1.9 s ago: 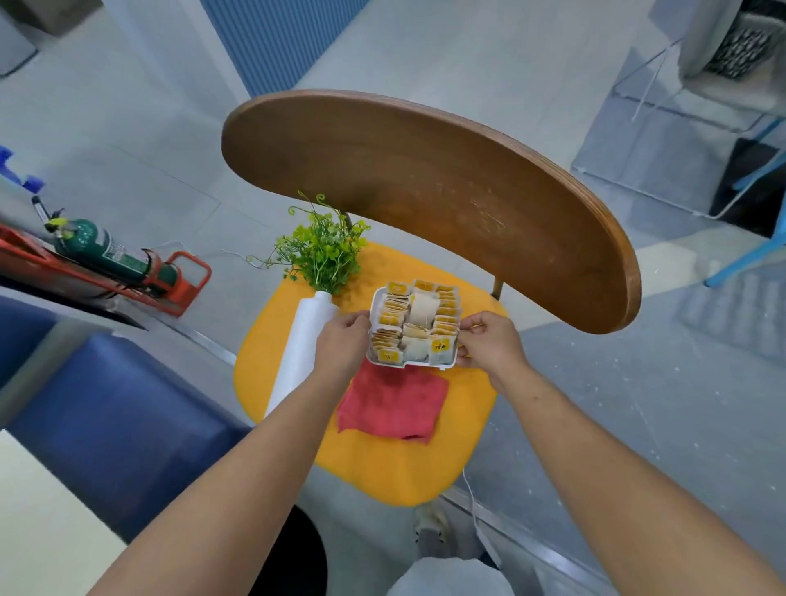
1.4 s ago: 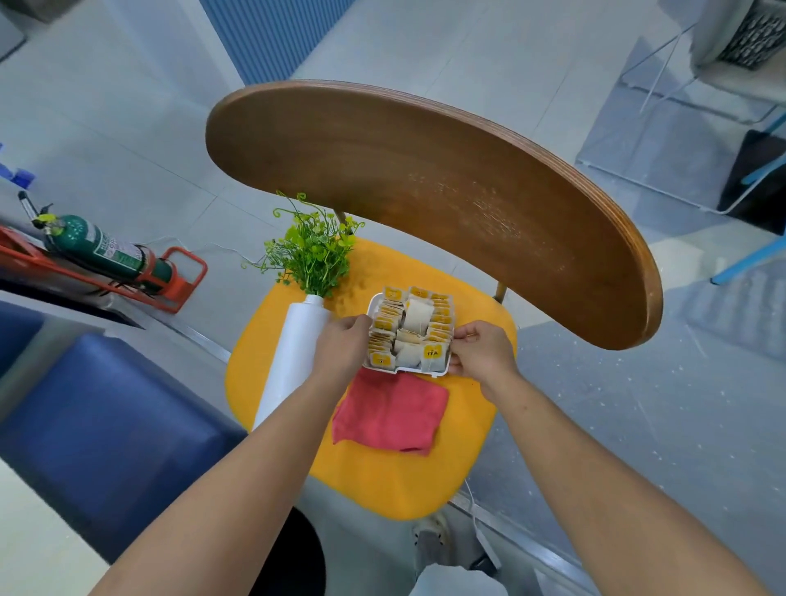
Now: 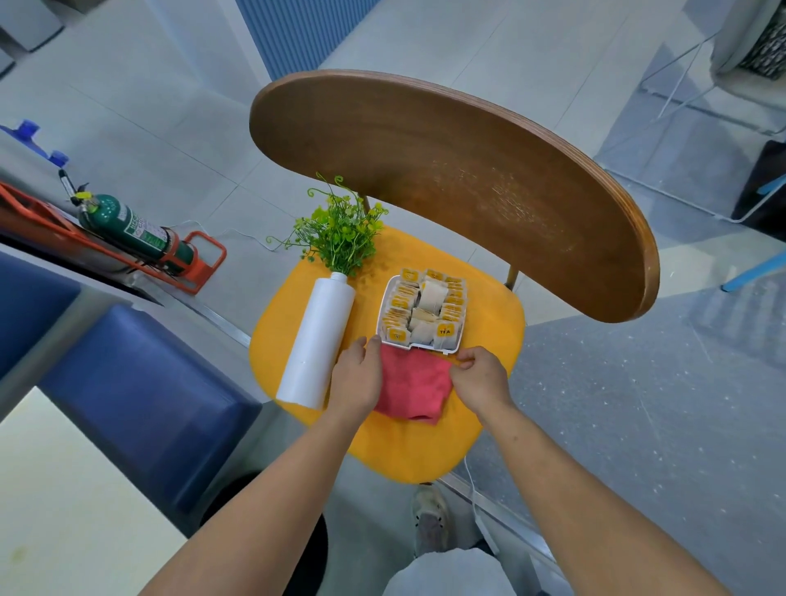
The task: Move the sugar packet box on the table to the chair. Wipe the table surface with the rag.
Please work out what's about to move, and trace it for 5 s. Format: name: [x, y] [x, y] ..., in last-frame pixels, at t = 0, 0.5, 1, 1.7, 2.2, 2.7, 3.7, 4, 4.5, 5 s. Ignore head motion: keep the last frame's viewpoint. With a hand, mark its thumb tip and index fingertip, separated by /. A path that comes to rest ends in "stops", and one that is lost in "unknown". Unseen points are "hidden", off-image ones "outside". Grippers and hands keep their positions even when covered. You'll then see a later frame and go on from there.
red rag: [413, 383] [412, 382] [405, 393] [292, 437] outside outside [208, 572] [249, 589] [277, 588] [271, 581]
left hand: [373, 335]/[384, 343] [380, 369]/[368, 364] [370, 383]/[356, 396] [194, 495]/[189, 510] outside outside outside outside outside outside
right hand: [453, 367]/[456, 356] [443, 382]/[444, 378] [430, 377]/[439, 385] [287, 493]/[289, 478] outside outside outside outside outside outside

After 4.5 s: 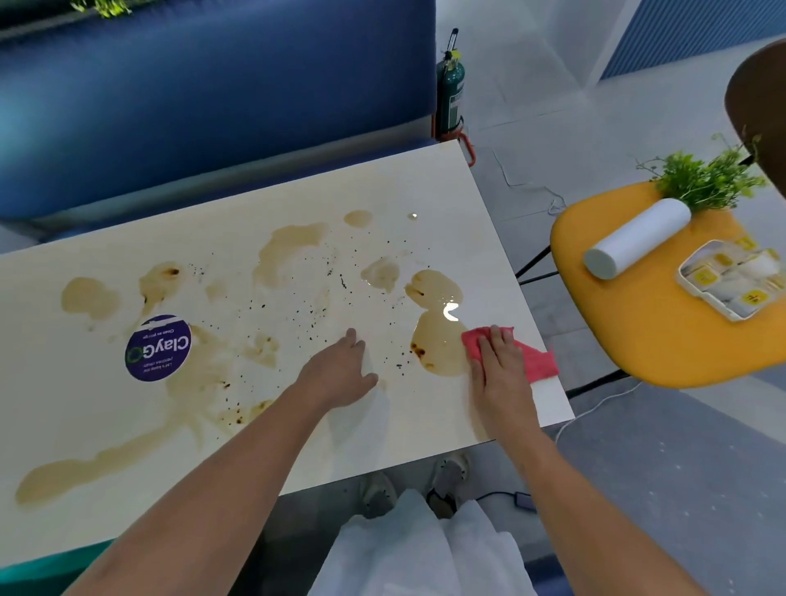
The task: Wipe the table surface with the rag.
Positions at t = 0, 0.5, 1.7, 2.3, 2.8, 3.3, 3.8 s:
red rag: [507, 354] [506, 348] [486, 363] [435, 392] [475, 367] [456, 342] [451, 339]
left hand: [373, 372]/[359, 336] [370, 377]/[358, 334] [366, 382]/[357, 333] [357, 384]/[358, 337] [351, 383]/[359, 338] stops
right hand: [478, 357]/[483, 334] [477, 352]/[481, 328] [458, 374]/[456, 352] [404, 404]/[399, 382] [448, 365]/[450, 346] [430, 341]/[429, 321] [425, 339]/[427, 321]

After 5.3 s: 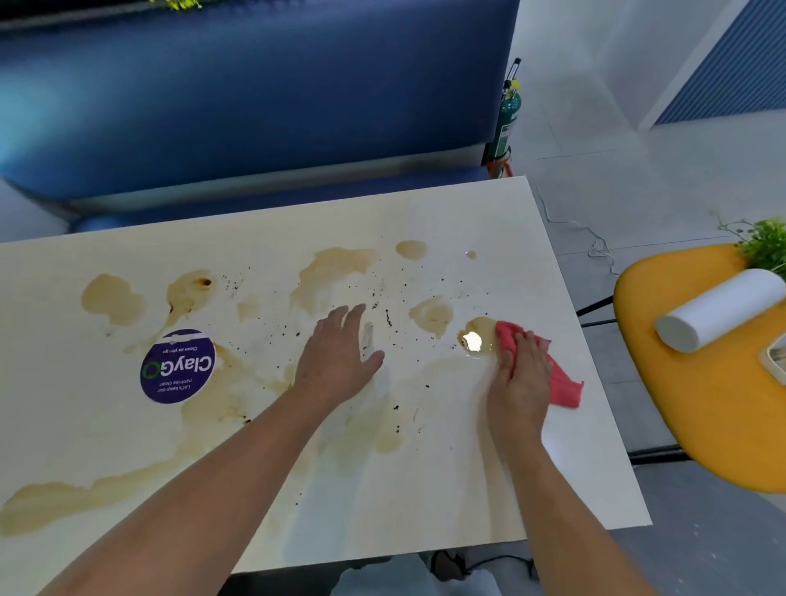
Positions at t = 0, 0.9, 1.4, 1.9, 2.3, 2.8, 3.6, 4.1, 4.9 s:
red rag: [540, 364] [493, 340] [491, 327] [486, 313] [514, 253] [483, 274] [469, 240] [454, 225] [421, 227]
left hand: [381, 348]/[359, 301] [410, 349]/[357, 282] [412, 349]/[358, 282] [410, 344]/[357, 281] [399, 299]/[362, 257] [368, 241]/[337, 233] [365, 247]/[338, 234] stops
right hand: [510, 351]/[517, 332] [467, 349]/[461, 325] [471, 337]/[457, 315] [470, 318]/[454, 299] [492, 246]/[489, 237] [461, 284]/[454, 264] [444, 252]/[441, 233] [433, 237]/[444, 211] [418, 243]/[407, 229]

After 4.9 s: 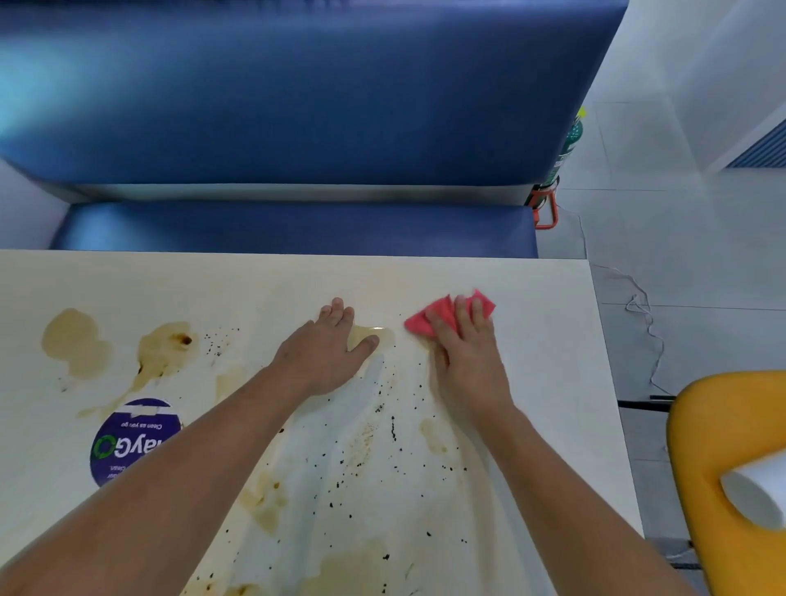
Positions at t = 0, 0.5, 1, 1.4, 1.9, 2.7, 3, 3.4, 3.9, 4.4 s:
red rag: [450, 316] [454, 308] [423, 323] [443, 307] [438, 360] [464, 373] [444, 429] [526, 492] [483, 532] [476, 575]
left hand: [371, 335]/[347, 303] [365, 335]/[347, 304] [359, 332]/[346, 303] [359, 329]/[346, 301] [354, 326]/[344, 305] [333, 445]/[318, 408] [335, 443]/[318, 408] [330, 445]/[319, 411] [300, 577]/[299, 517] [302, 560]/[294, 490]
right hand: [443, 339]/[432, 312] [443, 324]/[437, 299] [407, 346]/[388, 327] [427, 323]/[411, 307] [417, 379]/[401, 359] [446, 392]/[431, 370] [425, 453]/[412, 414] [510, 509]/[492, 469] [465, 559]/[462, 499] [447, 590]/[455, 536]

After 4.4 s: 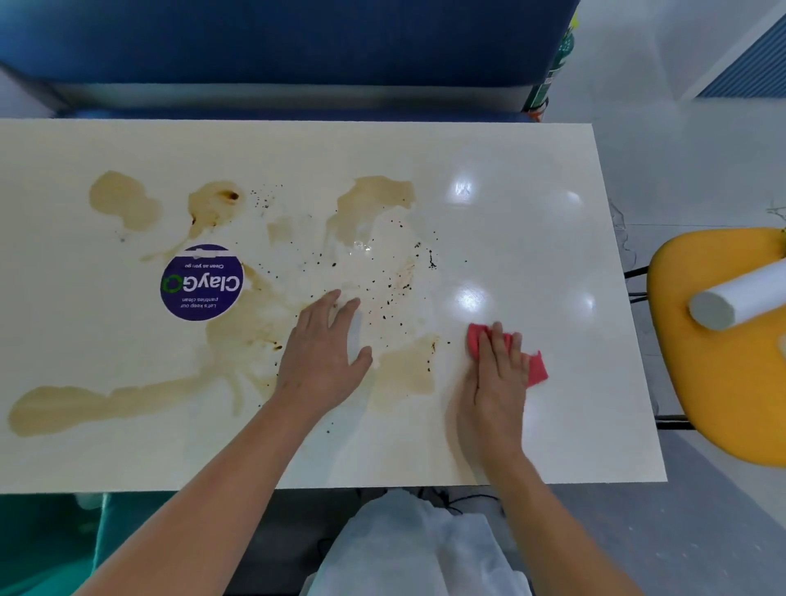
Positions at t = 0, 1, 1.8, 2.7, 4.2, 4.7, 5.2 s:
red rag: [506, 354] [453, 343] [407, 273] [442, 245] [402, 198] [332, 220] [417, 173]
left hand: [368, 346]/[352, 301] [328, 293]/[308, 256] [314, 273]/[309, 252] [311, 225]/[296, 199] [285, 204]/[279, 184] [266, 247]/[257, 228] [283, 259]/[273, 242]
right hand: [484, 365]/[486, 334] [438, 371]/[436, 330] [406, 300]/[391, 269] [436, 274]/[420, 248] [396, 213]/[383, 187] [324, 240]/[309, 222] [430, 153]/[414, 126]

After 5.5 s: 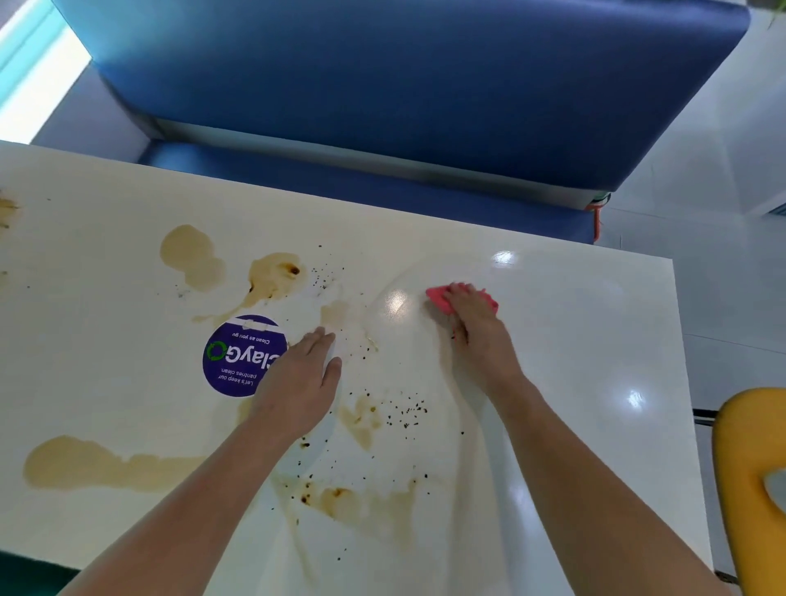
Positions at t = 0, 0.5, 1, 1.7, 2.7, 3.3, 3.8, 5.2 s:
red rag: [462, 300] [448, 351] [470, 397] [429, 402] [430, 466] [383, 382] [423, 347] [433, 258]
left hand: [334, 357]/[327, 330] [333, 356]/[329, 330] [337, 352]/[330, 334] [288, 431]/[290, 397] [236, 413]/[223, 362] [226, 377]/[207, 331] [232, 350]/[214, 308] [258, 293]/[230, 268]
right hand: [461, 315]/[443, 295] [439, 373]/[426, 346] [461, 416]/[457, 379] [416, 420]/[409, 388] [405, 478]/[419, 441] [367, 407]/[370, 370] [411, 365]/[407, 336] [419, 283]/[415, 253]

